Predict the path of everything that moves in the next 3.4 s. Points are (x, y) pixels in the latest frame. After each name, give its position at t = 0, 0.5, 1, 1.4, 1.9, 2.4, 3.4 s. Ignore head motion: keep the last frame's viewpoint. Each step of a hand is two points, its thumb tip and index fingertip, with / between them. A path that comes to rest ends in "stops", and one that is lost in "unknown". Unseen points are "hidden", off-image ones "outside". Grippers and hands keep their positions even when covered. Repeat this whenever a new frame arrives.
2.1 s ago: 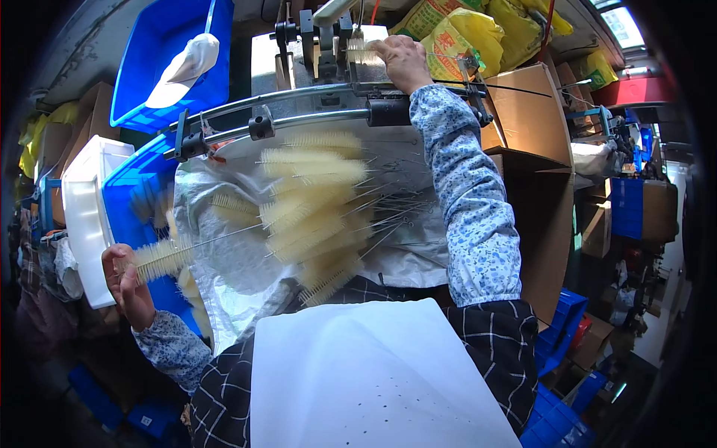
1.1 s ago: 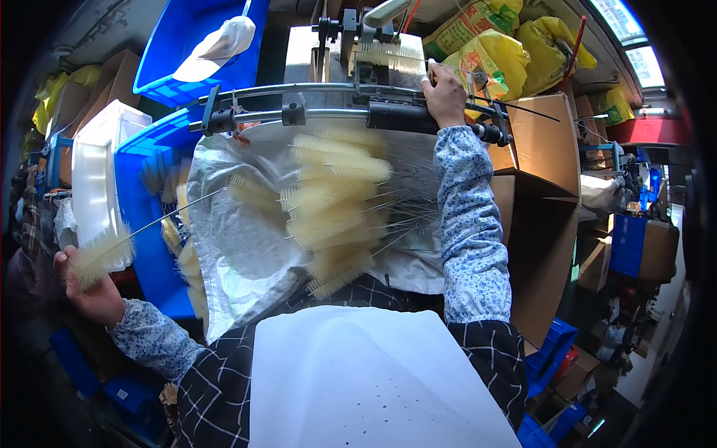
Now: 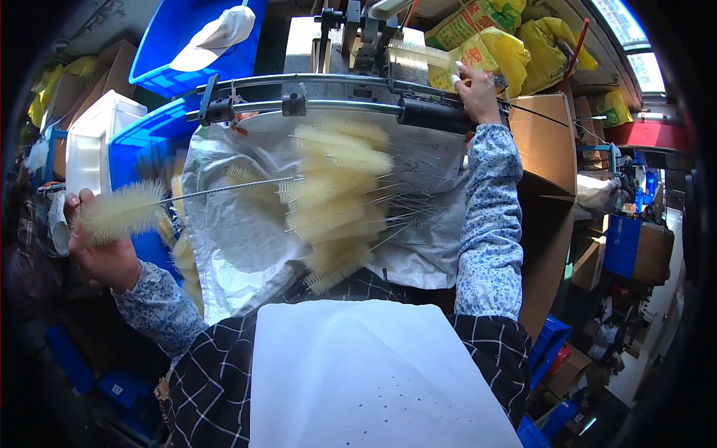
cream bottle brush with wire handle: (132, 208) (266, 184) (415, 75) (417, 62) (411, 52) (433, 56) (358, 39)
cream bottle brush with wire handle: (430, 57) (445, 96) (334, 193) stops
cream bottle brush with wire handle: (253, 185) (253, 185) (253, 185) (256, 190) (234, 185) (195, 181) (146, 172)
sliding machine carriage with black grip: (434, 115) (435, 117) (435, 117) (435, 117) (435, 117) (436, 116) (352, 101)
left hand: (77, 231)/(76, 200) (173, 169)/(181, 120) (260, 146)/(242, 109) (244, 196)/(240, 174) (211, 185)/(208, 165) (160, 190)/(152, 167) (96, 210)/(84, 183)
right hand: (455, 78)/(456, 68) (493, 129)/(483, 118) (427, 88)/(421, 65) (431, 72)/(418, 57) (420, 56)/(409, 47) (453, 81)/(463, 65) (387, 60)/(391, 52)

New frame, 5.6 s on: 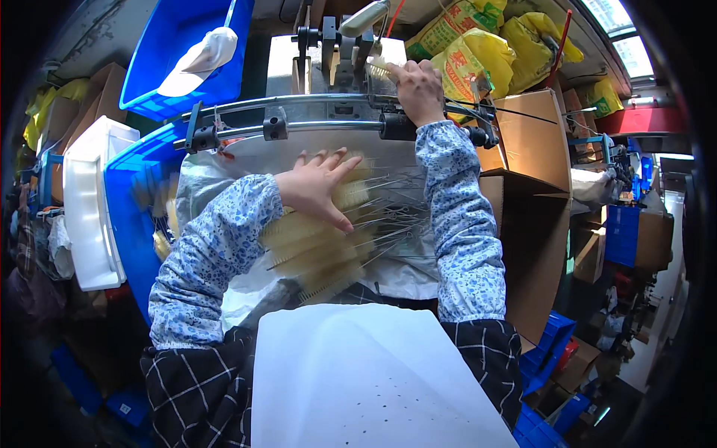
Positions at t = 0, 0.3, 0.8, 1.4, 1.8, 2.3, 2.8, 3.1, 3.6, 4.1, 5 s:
cream bottle brush with wire handle: (388, 71) (386, 70) (387, 63) (404, 67) (382, 61) (334, 54) (407, 65) (406, 65) (527, 150) (409, 172) hidden
bunch of cream bottle brushes: (325, 230) (325, 230) (325, 230) (325, 230) (325, 230) (325, 230) (325, 230) (325, 230) (325, 230) (325, 230) (310, 213)
sliding machine carriage with black grip: (406, 127) (406, 127) (406, 127) (411, 127) (386, 123) (335, 120) (411, 125) (418, 129) stops
right hand: (403, 78)/(389, 69) (402, 77)/(388, 69) (400, 69)/(388, 60) (427, 88)/(436, 71) (409, 82)/(415, 69) (365, 77)/(372, 62) (427, 86)/(432, 73) (451, 74)/(450, 68) (518, 184)/(505, 177) (436, 222)/(435, 211) (388, 210)/(357, 205)

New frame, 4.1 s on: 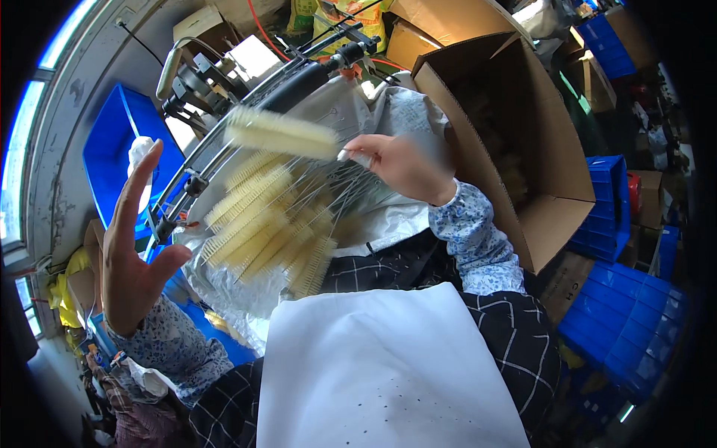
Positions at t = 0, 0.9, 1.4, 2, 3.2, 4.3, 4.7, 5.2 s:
bunch of cream bottle brushes: (280, 218) (282, 222) (292, 235) (310, 233) (472, 131) hidden hidden hidden
left hand: (194, 257)/(159, 149) (304, 186)/(299, 145) (336, 202)/(326, 171) (352, 195)/(324, 156) (519, 145)/(501, 53) (291, 213)/(288, 192) (208, 359)/(207, 352) (246, 351)/(262, 354)
right hand: (356, 156)/(350, 147) (338, 172)/(320, 185) (347, 170)/(321, 176) (360, 161)/(347, 160) (554, 106)/(544, 101) (496, 126)/(491, 128) (490, 67)/(481, 63) (261, 185)/(257, 178)

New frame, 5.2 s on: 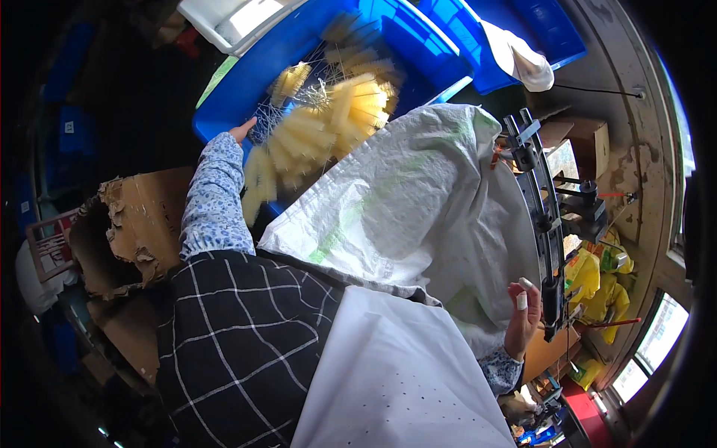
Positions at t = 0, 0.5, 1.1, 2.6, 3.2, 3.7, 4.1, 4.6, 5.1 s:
large bunch of cream bottle brushes: (294, 146) (306, 146) (305, 140) (337, 124) (328, 106) (501, 164) (426, 200) (406, 205) (414, 189)
cream bottle brush with wire handle: hidden (344, 120) (350, 123) (384, 121) (399, 135) (410, 162) hidden hidden hidden
left hand: (258, 117)/(246, 132) (287, 127)/(285, 137) (288, 122)/(288, 123) (323, 88)/(319, 94) (279, 85)/(274, 81) (382, 112)/(386, 92) (435, 273)/(461, 277) (421, 298)/(427, 295) (431, 349)/(434, 347)
right hand: (526, 297)/(525, 284) (503, 273)/(503, 261) (339, 170)/(334, 166) (380, 124)/(380, 115) (440, 161)/(432, 145) (480, 227)/(474, 208) (477, 255)/(463, 247) (434, 255)/(483, 228) (451, 241)/(491, 210)

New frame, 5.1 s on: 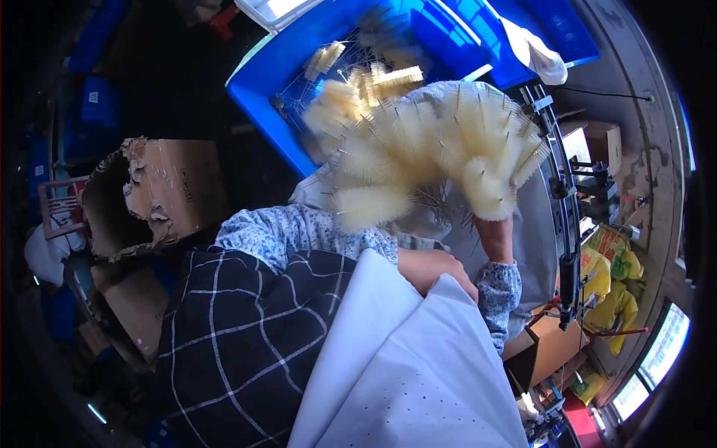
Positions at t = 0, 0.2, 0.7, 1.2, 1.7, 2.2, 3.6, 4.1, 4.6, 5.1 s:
large bunch of cream bottle brushes: (437, 157) (428, 163) (425, 162) (430, 181) (433, 186) (435, 195) (430, 159) (423, 148) (397, 135) (412, 158)
small bunch of cream bottle brushes: (330, 112) (330, 112) (330, 112) (330, 112) (328, 113) (334, 103) (299, 83) (204, 80) (568, 227) (511, 188)
left hand: (452, 306)/(455, 305) (394, 301)/(402, 302) (294, 100)/(288, 109) (306, 106)/(314, 119) (298, 104)/(298, 110) (302, 83)/(304, 96) (286, 57)/(287, 64) (298, 3)/outside (518, 231)/(551, 236) (469, 227)/(478, 222)
right hand: (471, 210)/(508, 181) (468, 215)/(504, 192) (461, 224)/(502, 212) (460, 246)/(494, 231) (456, 254)/(487, 238) (452, 262)/(480, 246) (458, 228)/(472, 208) (455, 205)/(463, 186) (456, 191)/(466, 179) (454, 253)/(463, 237)

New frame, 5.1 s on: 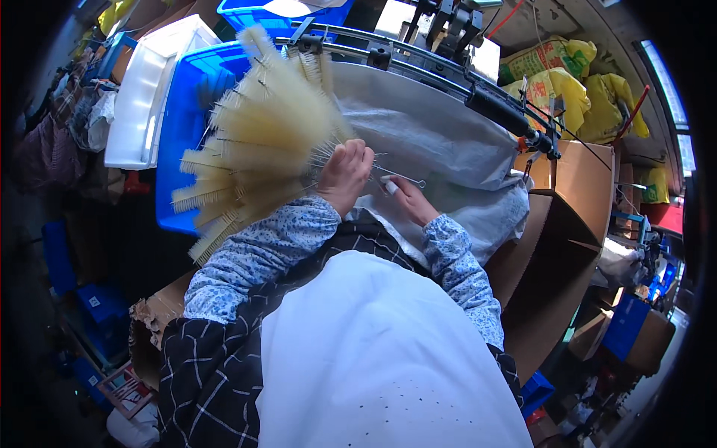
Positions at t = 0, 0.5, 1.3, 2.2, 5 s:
large bunch of cream bottle brushes: (258, 168) (290, 151) (289, 149) (294, 149) hidden
small bunch of cream bottle brushes: (286, 118) (343, 124) hidden hidden hidden
left hand: (358, 167)/(361, 156) (394, 200)/(382, 145) (192, 160)/(210, 160) (173, 126)/(186, 126) unknown
right hand: (384, 196)/(384, 177) (394, 247)/(386, 231) (351, 123)/(352, 101) (336, 127)/(354, 78) unknown

